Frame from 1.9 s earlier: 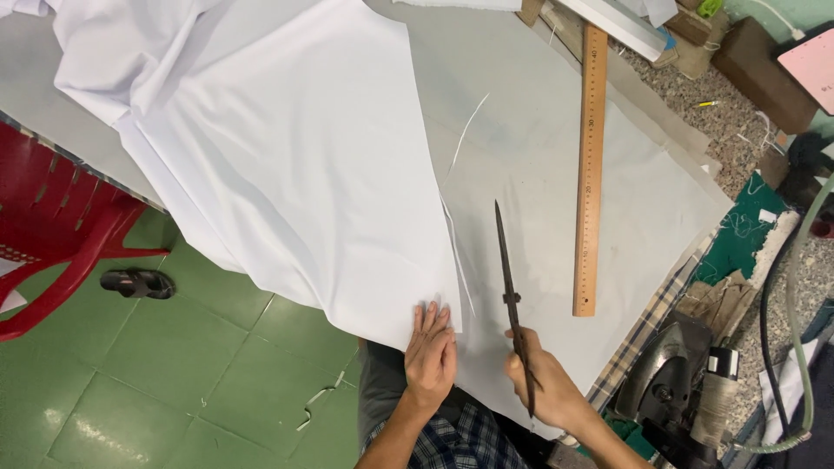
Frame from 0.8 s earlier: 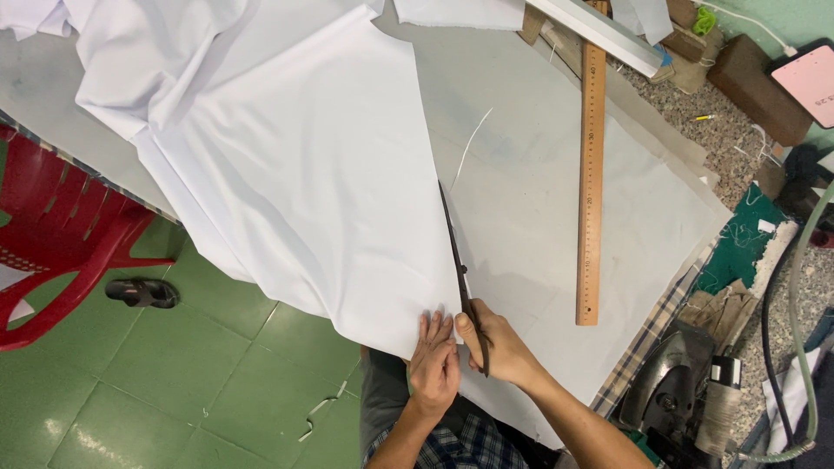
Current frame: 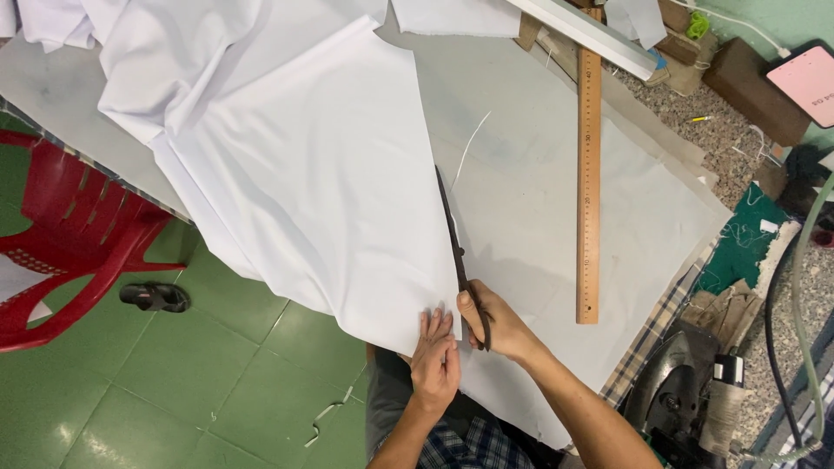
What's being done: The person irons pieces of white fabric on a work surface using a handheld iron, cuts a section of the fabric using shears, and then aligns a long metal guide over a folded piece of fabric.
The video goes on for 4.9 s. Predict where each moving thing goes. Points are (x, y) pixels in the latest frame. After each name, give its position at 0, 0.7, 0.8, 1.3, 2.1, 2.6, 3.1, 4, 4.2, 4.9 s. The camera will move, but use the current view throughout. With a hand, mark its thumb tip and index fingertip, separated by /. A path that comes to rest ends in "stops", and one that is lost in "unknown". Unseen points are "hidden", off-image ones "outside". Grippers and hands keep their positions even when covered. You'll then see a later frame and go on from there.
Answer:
large dark shears: (457, 251) (553, 280) (547, 259) (542, 222) (542, 222) (542, 222) (542, 222) (542, 222) (542, 222) (555, 176)
large white fabric panel: (326, 185) (330, 187) (330, 187) (340, 199) (299, 192) (33, 116) outside outside outside outside
black smartphone: hidden hidden hidden hidden hidden (163, 35) (163, 35) (163, 35) (163, 35) (183, 46)
left hand: (453, 341)/(454, 339) (340, 342)/(337, 335) (306, 302)/(304, 294) (270, 34)/outside outside outside outside outside outside (247, 93)/(218, 41)
right hand: (456, 294)/(456, 309) (527, 325)/(550, 304) (518, 304)/(550, 284) (477, 343)/(478, 343) (397, 390)/(405, 368) (252, 10)/outside outside outside (3, 224)/outside (542, 176)/(566, 166)

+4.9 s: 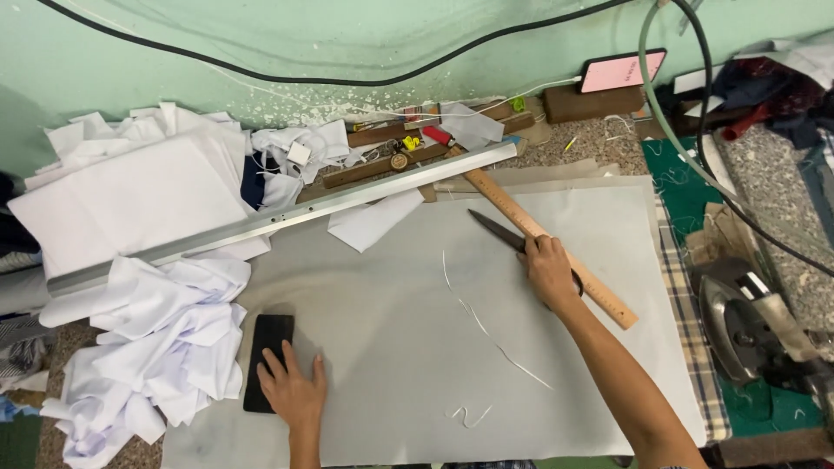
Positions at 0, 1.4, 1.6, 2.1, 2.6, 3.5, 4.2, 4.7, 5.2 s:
large dark shears: (526, 248) (527, 221) stops
white fabric panel with curved notch: hidden hidden hidden (216, 329) (398, 345) (423, 342) (438, 340) (435, 343) (412, 349)
black smartphone: (270, 362) (298, 249) stops
small tapered white fabric scrap: (371, 221) (283, 294) hidden hidden hidden hidden hidden hidden hidden
left hand: (315, 356)/(284, 342) (293, 333)/(273, 309) (147, 413)/(108, 398) (146, 448)/(142, 435) (202, 407)/(197, 393) (414, 353)/(392, 321) outside/(498, 432) (393, 372)/(378, 336) (327, 329)/(335, 314)
right hand: (519, 252)/(528, 234) (432, 292)/(447, 267) (408, 267)/(422, 255) (226, 311)/(234, 311) (470, 351)/(474, 355) (503, 398)/(515, 375) (429, 413)/(389, 404) (473, 368)/(477, 317) (473, 324)/(459, 318)

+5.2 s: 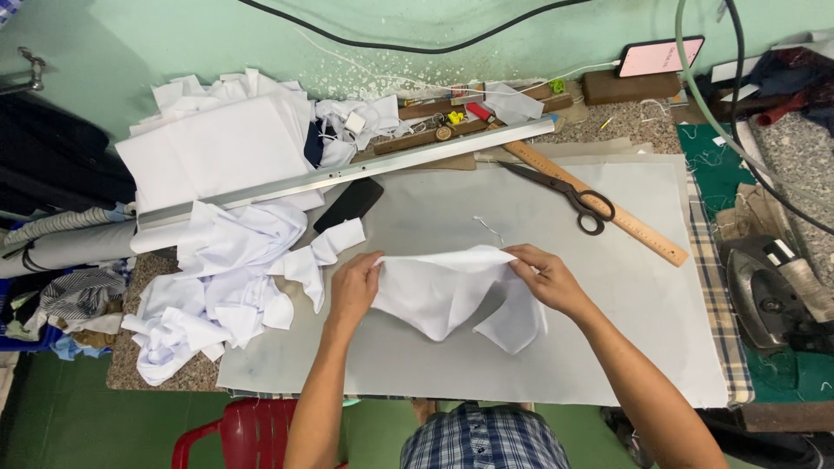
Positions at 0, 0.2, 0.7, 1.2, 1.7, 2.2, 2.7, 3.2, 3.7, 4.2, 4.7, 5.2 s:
white fabric panel with curved notch: (450, 289) (444, 256) (436, 270) (448, 252) (462, 320) (484, 336) (491, 338) (491, 335) (491, 335) (491, 335) (493, 346) (464, 346)
left hand: (376, 264)/(383, 253) (365, 248)/(374, 234) (332, 198)/(343, 194) (255, 274)/(260, 268) (348, 390)/(342, 367) (381, 390)/(358, 362) (357, 363)/(336, 348) (245, 262)/(235, 263) (346, 359)/(323, 341) (348, 392)/(321, 364) (319, 364)/(312, 373) (345, 363)/(317, 347)
right hand: (509, 260)/(496, 257) (509, 242)/(493, 239) (507, 291)/(506, 258) (632, 281)/(626, 285) (560, 416)/(568, 390) (597, 389)/(608, 348) (597, 389)/(608, 348) (582, 377)/(595, 341) (584, 378)/(600, 342) (568, 397)/(586, 366) (573, 395)/(592, 361) (602, 391)/(622, 362)

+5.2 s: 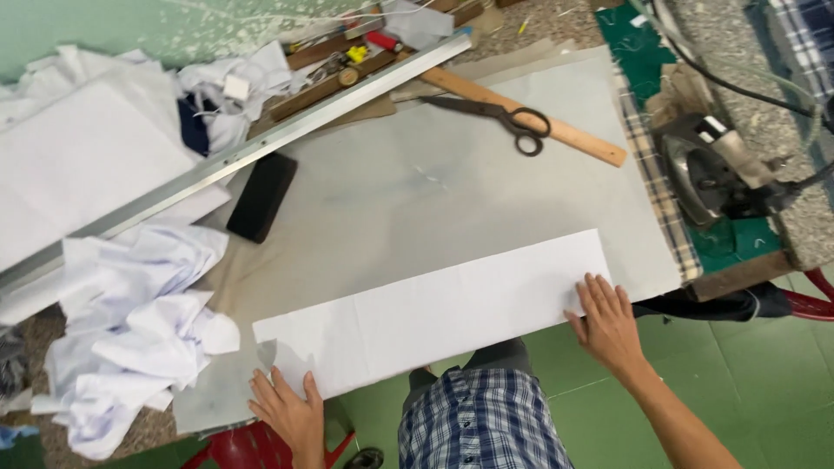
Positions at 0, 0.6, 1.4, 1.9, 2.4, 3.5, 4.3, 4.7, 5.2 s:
handheld steam iron: (704, 169) (701, 166) (493, 312) (245, 350) (337, 331) (696, 146) (681, 139) stops
long metal guide bar: (248, 151) (248, 151) (248, 151) (248, 151) (248, 151) (248, 151) (252, 157) (248, 129) (453, 317)
left hand: (308, 376)/(272, 370) (559, 298)/(529, 267) (335, 341)/(304, 329) (262, 369)/(226, 370) (322, 322)/(283, 310) (372, 291)/(334, 276) (249, 191)/(237, 149) (218, 158)/(219, 123) (410, 356)/(431, 307)
right hand: (567, 315)/(579, 283) (710, 171)/(722, 134) (498, 316)/(490, 281) (229, 349)/(249, 325) (321, 324)/(349, 308) (686, 113)/(707, 122) (573, 232)/(595, 206) (575, 230)/(579, 230) (542, 299)/(529, 271)

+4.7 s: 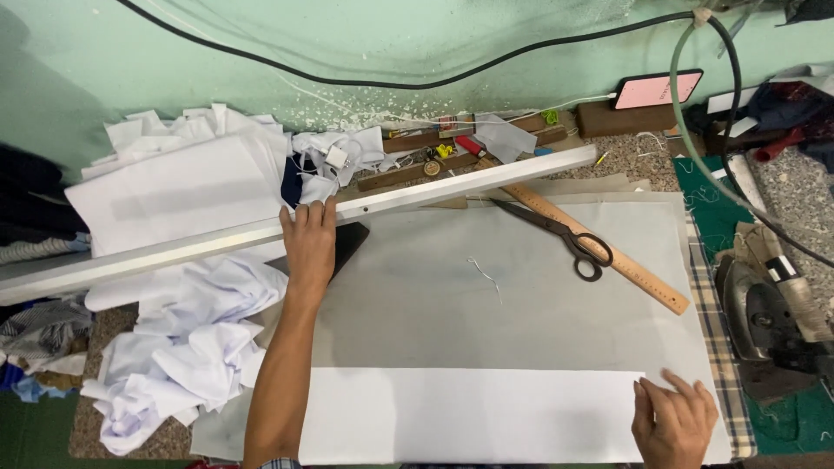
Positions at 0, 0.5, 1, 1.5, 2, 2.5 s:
long metal guide bar: (352, 208) (491, 440) (512, 359) (511, 368) (478, 435) (468, 402)
left hand: (318, 223)/(329, 197) (434, 462)/(468, 417) (321, 401)/(317, 390) (213, 376)/(208, 377) (421, 458)/(415, 419) (414, 408)/(414, 384)
right hand: (637, 385)/(642, 386) (586, 446)/(580, 413) (585, 423)/(595, 399) (585, 433)/(602, 405) (561, 448)/(561, 416) (537, 413)/(539, 383)

